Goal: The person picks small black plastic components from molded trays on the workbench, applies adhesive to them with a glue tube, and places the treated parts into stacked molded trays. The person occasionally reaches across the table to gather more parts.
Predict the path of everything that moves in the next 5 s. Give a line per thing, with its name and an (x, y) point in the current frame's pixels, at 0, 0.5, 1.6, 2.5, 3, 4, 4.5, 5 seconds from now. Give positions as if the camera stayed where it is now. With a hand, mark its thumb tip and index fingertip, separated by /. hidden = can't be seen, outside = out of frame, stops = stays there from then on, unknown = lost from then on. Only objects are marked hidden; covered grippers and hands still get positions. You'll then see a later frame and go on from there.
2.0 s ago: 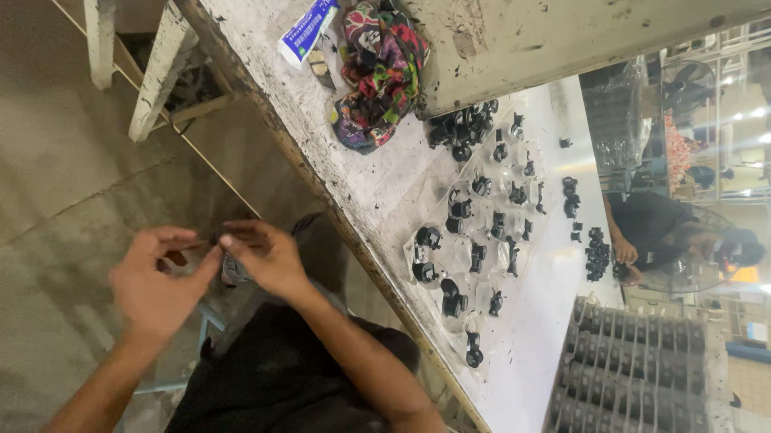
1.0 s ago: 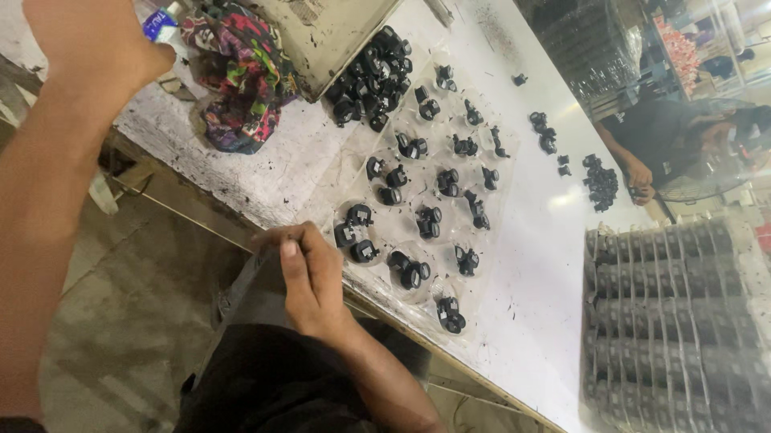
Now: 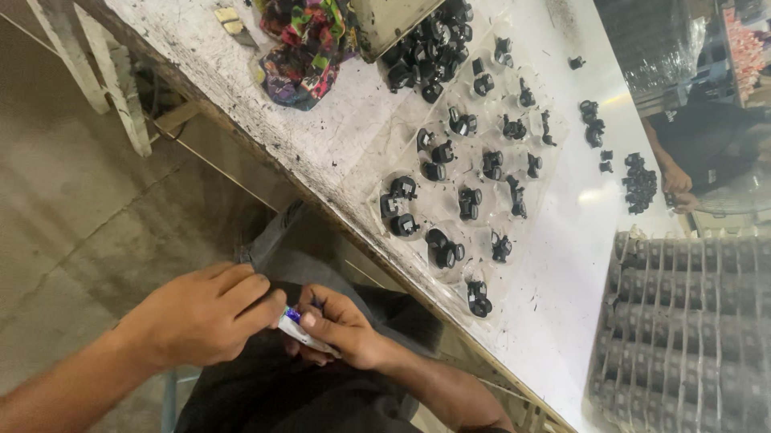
blue and white glue tube: (301, 330) (266, 307) (304, 289) (353, 298) (370, 334) (459, 297) (483, 285) (479, 287)
black pointed glue nozzle: hidden hidden hidden (334, 269) (372, 296) (473, 261) (501, 252) (504, 251)
left hand: (257, 319)/(278, 298) (246, 281)/(225, 312) (321, 285)/(317, 255) (323, 268)/(319, 252) (374, 302)/(376, 264) (467, 271)/(461, 261) (504, 262)/(500, 230) (511, 257)/(508, 218)
right hand: (308, 317)/(309, 319) (273, 325)/(283, 318) (307, 297)/(320, 276) (348, 300)/(368, 277) (392, 333)/(379, 317) (491, 298)/(508, 279) (505, 285)/(521, 273) (501, 284)/(491, 269)

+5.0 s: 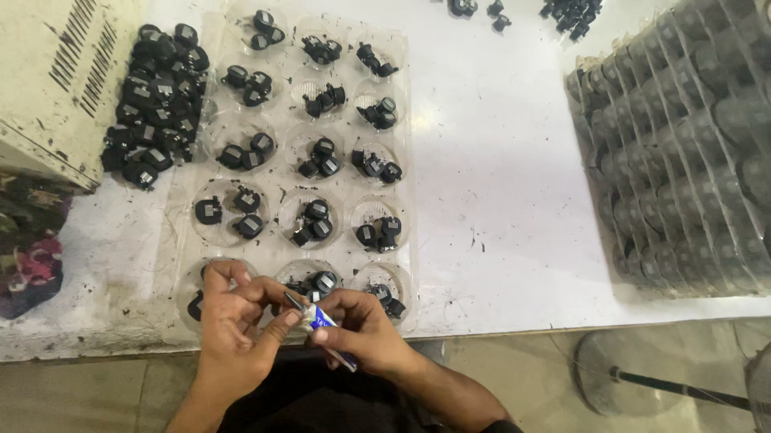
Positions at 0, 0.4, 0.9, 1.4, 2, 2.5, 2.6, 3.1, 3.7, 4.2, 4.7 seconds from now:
blue and white glue tube: (326, 331) (343, 298) (337, 317) (341, 339) (450, 296) (431, 261) (423, 236) (400, 226) (389, 271) (376, 268) (375, 270)
black pointed glue nozzle: (295, 303) (313, 272) (301, 314) (321, 323) (472, 261) (412, 229) (391, 206) (345, 204) (336, 253) stops
black plastic component: (248, 225) (248, 225) (248, 225) (248, 225) (253, 227) (259, 230) (276, 206) (277, 182) (293, 238) (295, 239) (299, 241)
left hand: (294, 312)/(252, 285) (282, 280)/(253, 249) (321, 313)/(270, 292) (315, 324)/(287, 258) (265, 219)/(237, 213) (255, 250)/(262, 209) (274, 227)/(278, 191) (301, 200)/(292, 139) (301, 253)/(282, 213) (298, 255)/(286, 219) (302, 260)/(293, 220)
right hand: (318, 334)/(312, 317) (328, 319)/(333, 282) (325, 329)/(336, 304) (347, 339)/(331, 316) (443, 310)/(460, 286) (436, 277)/(443, 255) (430, 254)/(440, 236) (410, 247)/(427, 234) (417, 290)/(436, 288) (409, 278)/(416, 280) (410, 280)/(414, 287)

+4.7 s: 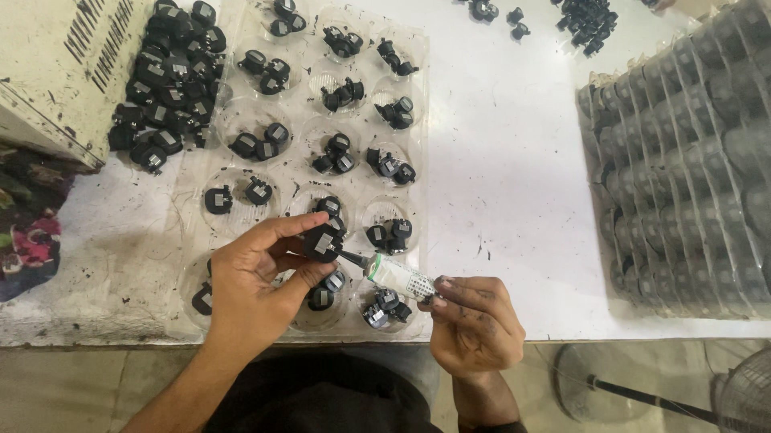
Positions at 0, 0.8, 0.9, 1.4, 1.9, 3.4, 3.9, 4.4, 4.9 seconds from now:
blue and white glue tube: (400, 278) (413, 283) (415, 286) (403, 282) (396, 274) (466, 284) (420, 287) (412, 295) (408, 298)
black pointed glue nozzle: (355, 259) (365, 255) (368, 259) (361, 259) (353, 249) (422, 259) (374, 271) (369, 274) (368, 277)
black plastic component: (323, 243) (333, 254) (337, 259) (336, 262) (325, 255) hidden (254, 221) stops
black plastic component: (329, 206) (329, 206) (329, 206) (329, 206) (329, 206) hidden (323, 251) (337, 260) (339, 259)
left hand: (326, 264)/(320, 222) (333, 269)/(332, 232) (333, 275)/(338, 240) (323, 271)/(336, 245) (315, 261)/(328, 237) (344, 213)/(334, 195) (342, 273)/(325, 234) (343, 278)/(339, 236) (343, 279)/(341, 240)
right hand: (434, 291)/(440, 299) (441, 295)/(451, 308) (440, 296)/(451, 311) (432, 294)/(440, 307) (425, 289)/(434, 296) (483, 300)/(499, 292) (448, 303)/(464, 306) (436, 313)/(452, 320) (439, 313)/(445, 327)

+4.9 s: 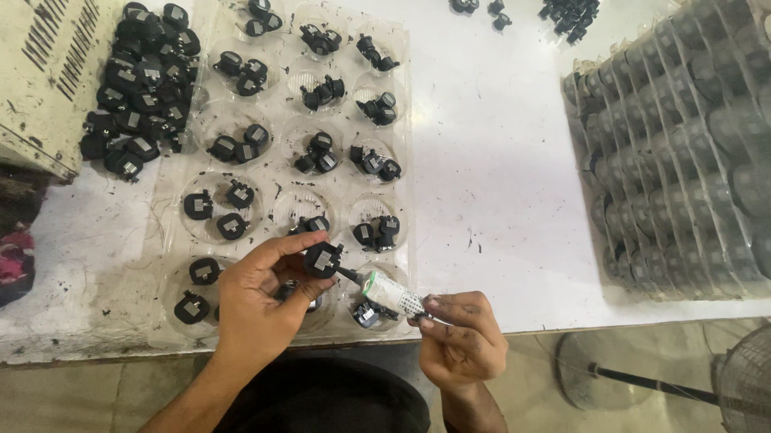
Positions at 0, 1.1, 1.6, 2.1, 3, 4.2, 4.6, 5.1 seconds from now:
blue and white glue tube: (393, 295) (394, 284) (390, 284) (412, 271) (449, 271) (393, 297) (395, 298) (403, 291)
black pointed glue nozzle: (351, 275) (356, 263) (352, 263) (370, 246) (408, 246) (353, 274) (354, 273) (362, 263)
black plastic component: (320, 259) (335, 262) (328, 262) (293, 181) (304, 195) stops
black plastic component: (300, 227) (300, 227) (300, 227) (300, 227) (286, 220) (324, 255) (323, 251) (337, 261)
left hand: (325, 278)/(320, 239) (330, 278)/(335, 247) (314, 272)/(329, 250) (295, 196)/(298, 165) (302, 238)/(282, 218) (323, 268)/(324, 232) (324, 267)/(323, 229) (338, 278)/(339, 243)
right hand: (425, 308)/(431, 322) (425, 300)/(432, 313) (419, 298)/(426, 314) (432, 288)/(450, 299) (464, 291)/(483, 285) (429, 315)/(429, 326) (428, 316)/(428, 327) (422, 305)/(432, 322)

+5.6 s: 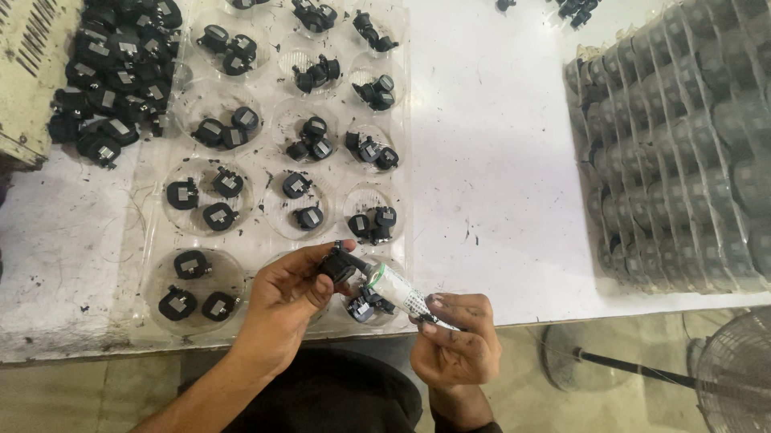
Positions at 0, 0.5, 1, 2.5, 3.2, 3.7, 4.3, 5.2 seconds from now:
blue and white glue tube: (400, 291) (397, 285) (433, 273) (415, 269) (398, 298) (400, 292) (411, 300) (399, 299)
black pointed glue nozzle: (360, 265) (356, 260) (395, 241) (369, 244) (355, 274) (356, 265) (366, 270) (358, 272)
black plastic component: (337, 263) (331, 260) (286, 204) hidden (283, 217) stops
black plastic component: (308, 218) (308, 218) (308, 218) (328, 234) (328, 259) (326, 246) (332, 258) (331, 271)
left hand: (329, 278)/(338, 250) (326, 273)/(333, 244) (294, 229)/(270, 205) (345, 253)/(331, 216) (328, 276)/(326, 233) (327, 270)/(329, 223) (337, 281)/(337, 237) (320, 283)/(338, 262)
right hand: (427, 308)/(432, 324) (431, 305)/(438, 315) (444, 295)/(464, 307) (431, 290)/(458, 297) (429, 316)/(441, 334) (434, 312)/(439, 329) (435, 313)/(444, 334) (435, 320)/(435, 330)

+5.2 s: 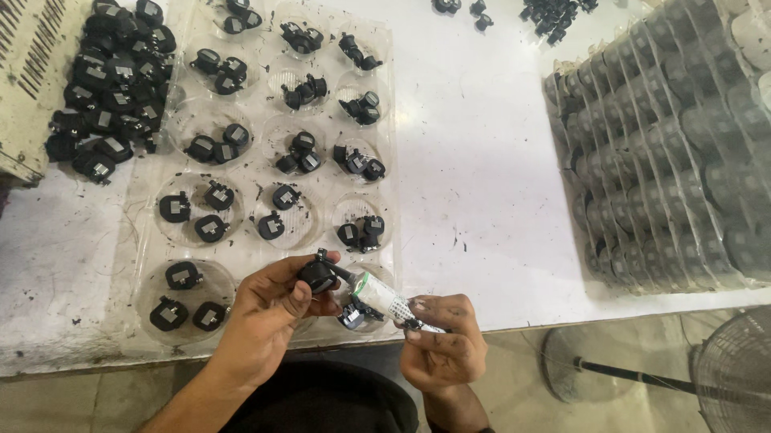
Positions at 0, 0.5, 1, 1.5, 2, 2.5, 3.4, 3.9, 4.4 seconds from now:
blue and white glue tube: (383, 300) (437, 287) (440, 285) (418, 297) (402, 328) (389, 317) (385, 313) stops
black pointed glue nozzle: (343, 274) (398, 254) (402, 252) (372, 277) (352, 298) (346, 293) (343, 288) (348, 287) (342, 283)
black plastic component: (317, 274) (306, 214) (309, 222) stops
black plastic component: hidden (268, 294) (273, 291) (280, 256) (321, 287) (318, 278) (315, 273) (325, 289) (318, 284)
left hand: (306, 285)/(324, 265) (300, 233)/(302, 207) (270, 308)/(267, 274) (284, 280)/(275, 243) (323, 297)/(319, 259) (311, 295)/(316, 256) (319, 296)/(319, 251) (315, 302)/(327, 274) (305, 292)/(321, 270)
right hand: (419, 319)/(418, 328) (447, 308)/(469, 324) (447, 302)/(469, 317) (435, 316)/(461, 322) (412, 345)/(442, 363) (423, 334)/(426, 349) (419, 326)/(422, 341) (423, 331)/(423, 345) (417, 324)/(416, 338)

